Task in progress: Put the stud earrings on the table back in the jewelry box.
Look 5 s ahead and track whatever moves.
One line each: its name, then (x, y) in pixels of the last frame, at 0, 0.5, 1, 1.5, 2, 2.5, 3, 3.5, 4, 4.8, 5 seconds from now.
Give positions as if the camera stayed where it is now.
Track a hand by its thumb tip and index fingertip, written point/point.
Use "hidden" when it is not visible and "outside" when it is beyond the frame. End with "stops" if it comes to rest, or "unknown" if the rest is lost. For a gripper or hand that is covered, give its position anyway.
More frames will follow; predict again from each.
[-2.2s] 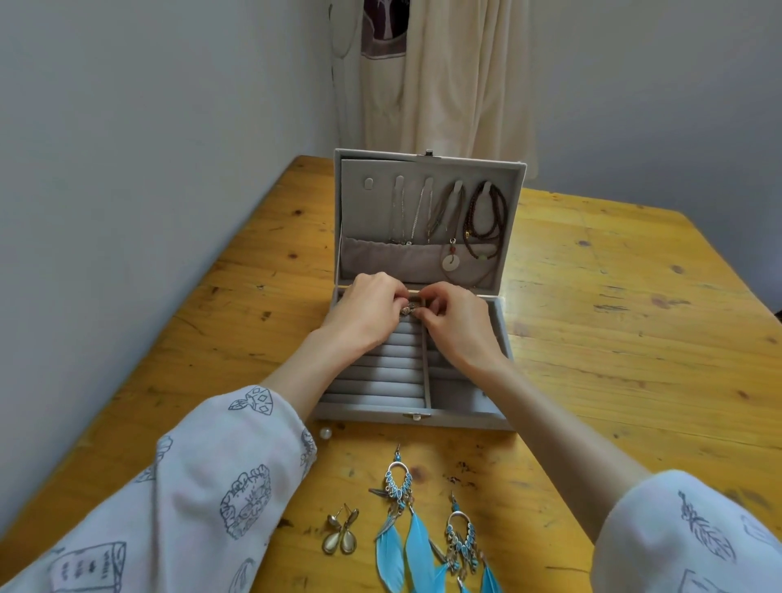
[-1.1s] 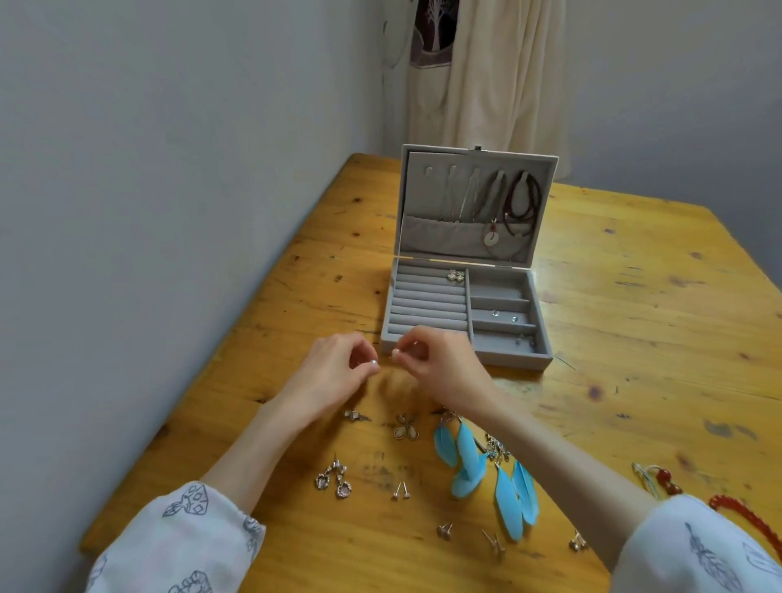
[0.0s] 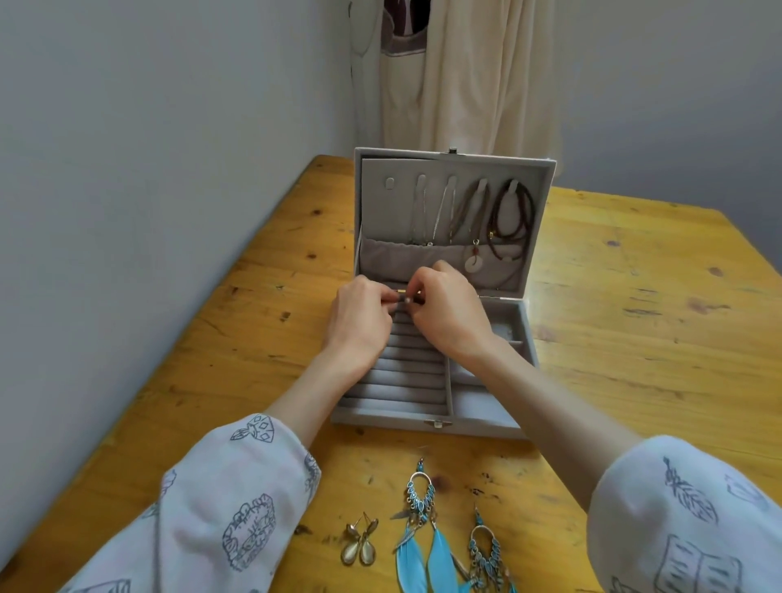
teardrop earring: (351, 547) (351, 547) (351, 547) (351, 547) (351, 547) (356, 546) (353, 376) (408, 353) (414, 346) stops
teardrop earring: (368, 547) (368, 547) (368, 547) (368, 547) (368, 547) (371, 547) (419, 391) (434, 357) (429, 347) stops
left hand: (392, 297)/(398, 289) (391, 301)/(395, 296) (371, 310)/(383, 289) (350, 509)/(367, 478) (279, 521)/(303, 484) (365, 518)/(364, 503) (354, 353)/(364, 342) (413, 332)/(421, 331) (425, 322)/(430, 322) (397, 338)/(407, 332) (344, 413)/(362, 404)
right hand: (413, 300)/(410, 294) (408, 301)/(402, 299) (417, 306)/(407, 291) (465, 498)/(448, 486) (377, 506)/(368, 480) (371, 519)/(370, 509) (421, 376)/(418, 379) (432, 344)/(428, 350) (425, 326)/(425, 329) (437, 341)/(432, 343) (407, 418)/(401, 420)

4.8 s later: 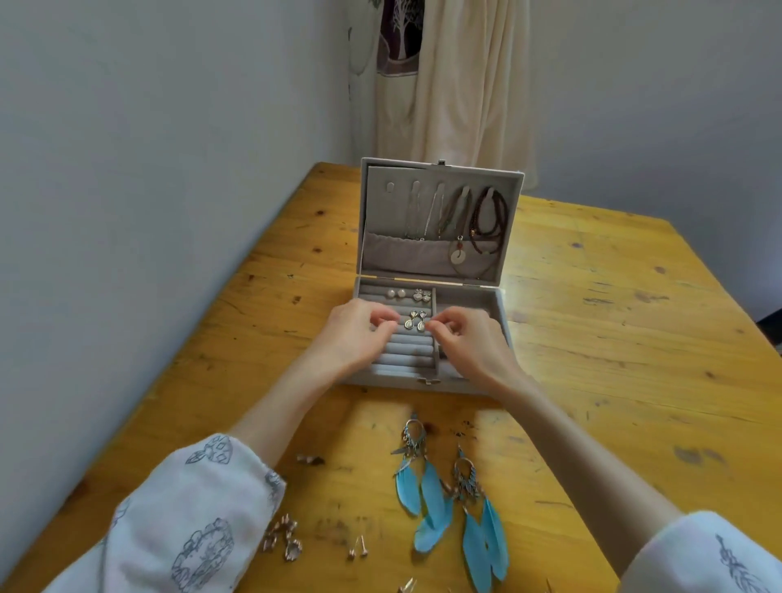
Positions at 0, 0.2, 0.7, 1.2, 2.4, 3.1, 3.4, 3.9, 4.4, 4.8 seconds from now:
small crystal stud earring: (310, 460) (310, 460) (302, 457) hidden hidden (396, 316) stops
round crystal drop earring: (270, 539) (270, 539) (270, 539) (270, 539) (270, 539) (270, 539) (270, 539) (271, 540) (319, 463) (356, 404)
round crystal drop earring: (292, 548) (292, 548) (292, 548) (292, 548) (292, 548) (292, 548) (292, 548) (293, 547) (354, 482) (426, 389)
left hand: (395, 313)/(403, 311) (354, 369)/(367, 364) (269, 469)/(284, 455) (314, 437)/(317, 437) (386, 300)/(384, 300) (305, 394)/(317, 375) (257, 493)/(273, 482) (273, 507)/(287, 497) (282, 523)/(289, 511) (357, 383)/(363, 379)
right hand: (428, 317)/(424, 321) (404, 373)/(399, 377) (304, 458)/(302, 440) (364, 412)/(358, 409) (393, 313)/(397, 304) (362, 405)/(354, 402) (318, 515)/(306, 508) (279, 523)/(285, 513) (356, 465)/(357, 459) (426, 371)/(420, 367)

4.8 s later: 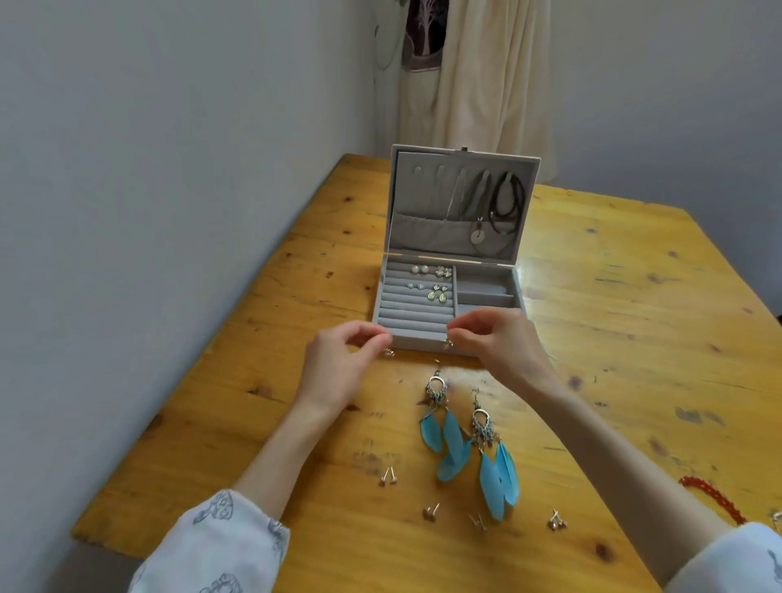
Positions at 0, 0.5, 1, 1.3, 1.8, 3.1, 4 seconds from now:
round crystal drop earring: (389, 352) (432, 319) stops
round crystal drop earring: (448, 344) (447, 319) (445, 324) (445, 325) hidden (447, 323) (447, 323)
left hand: (390, 334)/(395, 331) (438, 291)/(437, 294) (441, 293)/(435, 293) (437, 292)/(436, 297) (437, 296)/(430, 303) (405, 332)/(413, 320) (390, 471)/(388, 468)
right hand: (449, 327)/(443, 325) (448, 299)/(441, 299) (445, 300)/(437, 304) (440, 301)/(439, 304) (445, 315)/(443, 316) (454, 348)/(444, 339) (400, 453)/(398, 453)

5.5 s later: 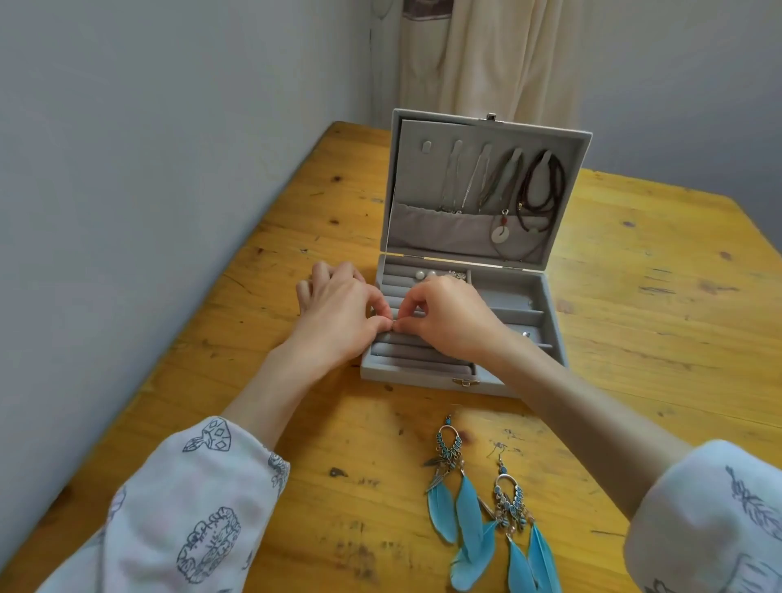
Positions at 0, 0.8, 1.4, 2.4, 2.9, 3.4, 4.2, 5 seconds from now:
round metal stud earring: outside outside outside outside outside hidden hidden (385, 333)
round metal stud earring: outside outside outside outside outside (423, 493) (397, 331) (392, 338)
left hand: (396, 313)/(393, 309) (377, 318)/(396, 309) (370, 317)/(390, 309) (399, 502)/(417, 444) outside outside (387, 326)/(385, 326) (392, 320)/(385, 316)
right hand: (385, 318)/(394, 315) (393, 315)/(391, 318) (384, 314)/(389, 315) (488, 541)/(470, 533) outside outside (399, 332)/(398, 333) (397, 330)/(404, 331)

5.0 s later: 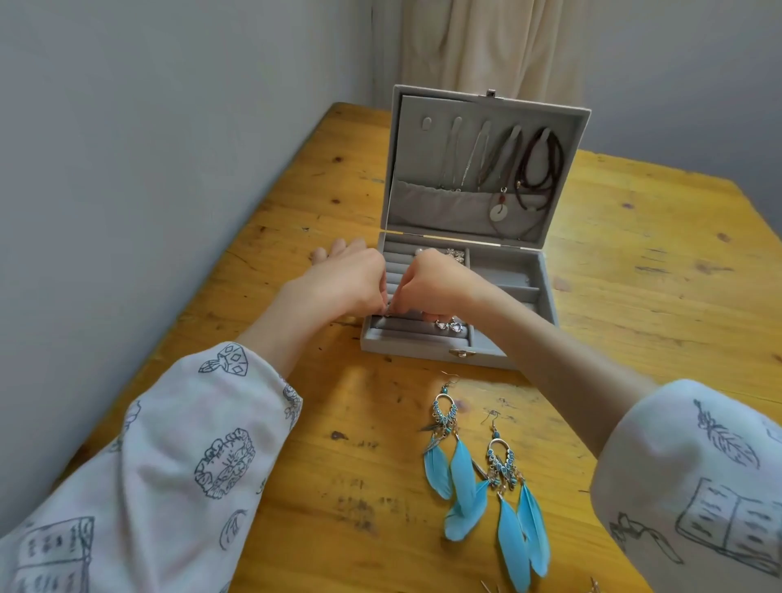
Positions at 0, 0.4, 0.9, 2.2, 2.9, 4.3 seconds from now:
thin stud earring: outside outside outside (516, 451) hidden hidden
left hand: (392, 295)/(385, 292) (374, 297)/(381, 297) (429, 494)/(446, 477) (463, 472)/(463, 465) (386, 309)/(385, 311) (380, 315)/(386, 289)
right hand: (397, 305)/(403, 306) (402, 297)/(406, 301) (527, 513)/(531, 539) (514, 450)/(520, 463) (396, 313)/(397, 317) (432, 314)/(425, 317)

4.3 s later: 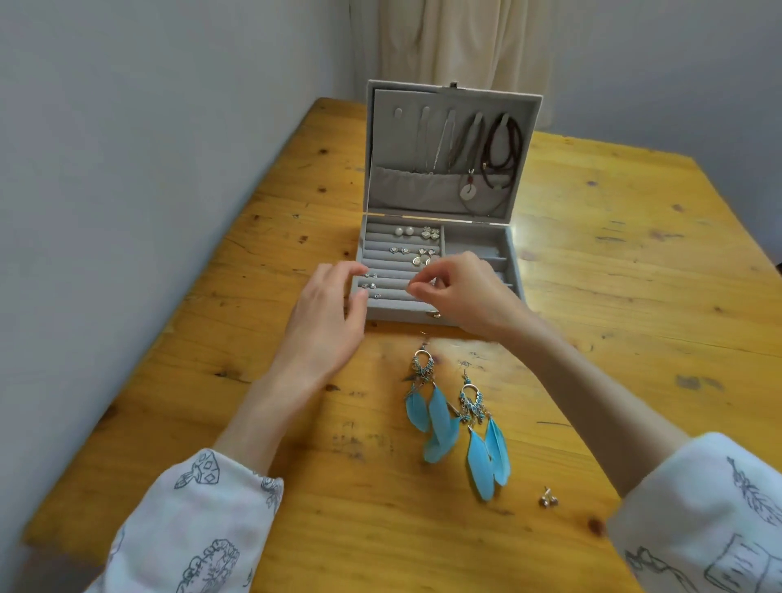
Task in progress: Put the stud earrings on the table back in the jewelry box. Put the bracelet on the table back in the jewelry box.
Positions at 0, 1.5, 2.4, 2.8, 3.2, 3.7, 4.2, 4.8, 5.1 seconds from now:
silver ball stud earring: (544, 500) hidden hidden (370, 260) (368, 258) hidden hidden hidden hidden
silver ball stud earring: (553, 500) hidden (402, 248) (392, 250) (382, 253) (374, 262) hidden hidden hidden
left hand: (363, 283)/(368, 260) (514, 444)/(519, 448) (383, 247)/(383, 245) (379, 240)/(381, 242) (366, 231)/(374, 229) (358, 247)/(362, 223) (357, 250)/(359, 226) (354, 243)/(356, 222) (417, 274)/(429, 240)
right hand: (409, 280)/(403, 285) (537, 438)/(539, 445) (405, 245)/(400, 243) (392, 251)/(388, 250) (383, 247)/(379, 249) (379, 255)/(387, 261) (374, 247)/(376, 250) (389, 246)/(368, 223) (475, 295)/(451, 284)

